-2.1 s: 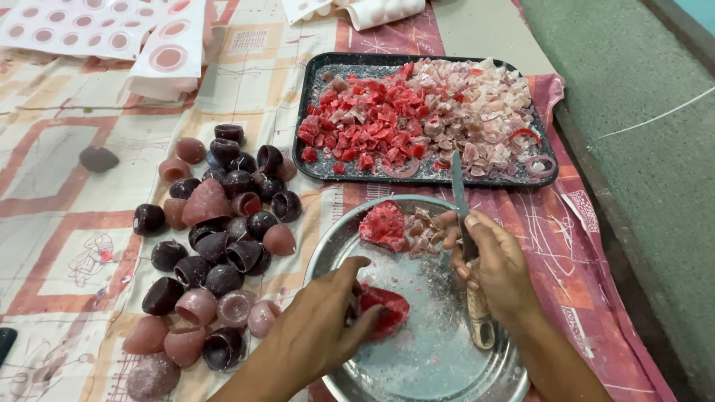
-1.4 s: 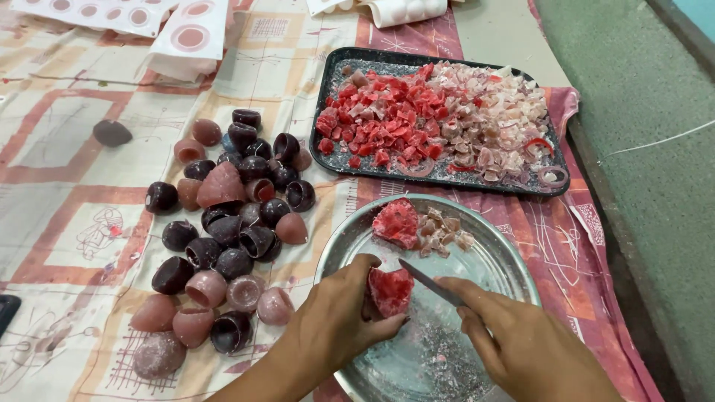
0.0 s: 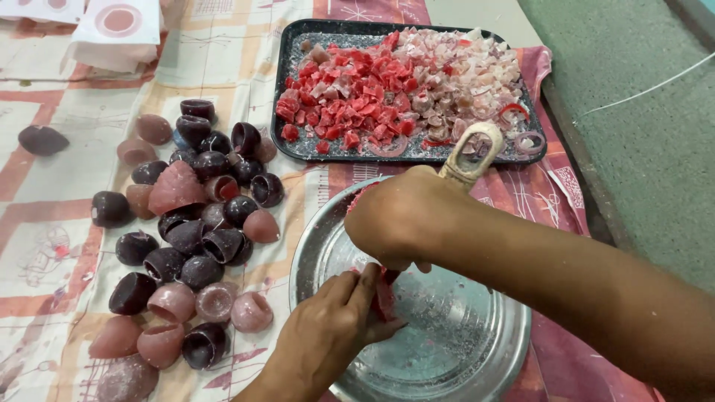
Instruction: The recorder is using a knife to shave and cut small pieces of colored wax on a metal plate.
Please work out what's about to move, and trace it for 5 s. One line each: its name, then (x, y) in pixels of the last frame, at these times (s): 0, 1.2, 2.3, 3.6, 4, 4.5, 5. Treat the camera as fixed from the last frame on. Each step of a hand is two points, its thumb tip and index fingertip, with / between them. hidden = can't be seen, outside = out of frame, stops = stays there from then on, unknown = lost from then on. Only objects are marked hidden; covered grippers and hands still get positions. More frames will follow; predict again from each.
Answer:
knife with cream handle: (438, 192) (487, 289) (535, 287) (448, 201) (495, 290) (457, 304) (450, 325)
red wax chunk: (382, 295) (373, 286) (367, 295) (361, 292) (354, 281) (365, 276) (365, 274)
left hand: (394, 327)/(372, 261) (382, 318)/(366, 253) (387, 330)/(371, 275) (374, 315)/(364, 277) (375, 313)/(353, 251) (371, 302)/(356, 246) (376, 297)/(346, 238)
right hand: (402, 261)/(415, 260) (462, 304)/(435, 275) (447, 303)/(413, 279) (418, 258)/(405, 256) (479, 294)/(461, 283) (455, 315)/(442, 290) (438, 324)/(414, 280)

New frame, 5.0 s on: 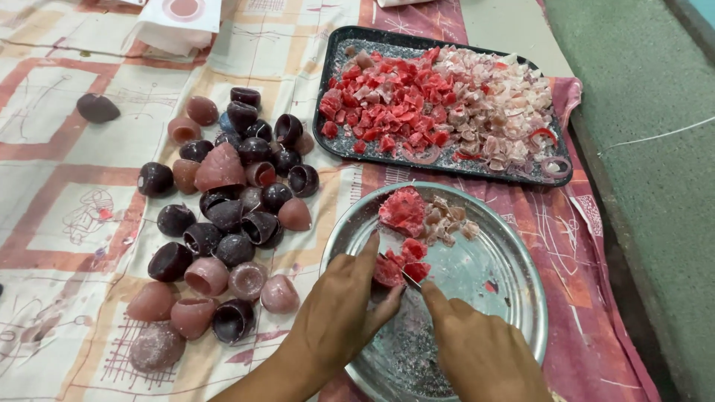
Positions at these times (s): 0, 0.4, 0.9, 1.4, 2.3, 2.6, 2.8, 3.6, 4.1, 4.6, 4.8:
knife with cream handle: (464, 329) (457, 348) (463, 336) (461, 336) (453, 289) (455, 294) (447, 293) (441, 284) (440, 286) (438, 286) (439, 292)
left hand: (397, 294)/(373, 234) (398, 289)/(377, 244) (393, 294)/(373, 253) (390, 295)/(372, 261) (398, 296)/(383, 260) (405, 297)/(387, 257) (405, 293)/(386, 250) (400, 290)/(384, 232) (399, 286)/(382, 234) (404, 287)/(382, 239) (405, 293)/(379, 250)
right hand: (452, 327)/(431, 283) (428, 321)/(422, 276) (427, 318)/(416, 277) (425, 312)/(415, 274) (443, 286)/(452, 306) (445, 290)/(452, 298) (438, 291)/(442, 295) (435, 285)/(439, 292) (434, 287)/(436, 279) (435, 291)/(436, 287) (429, 291)/(438, 296)

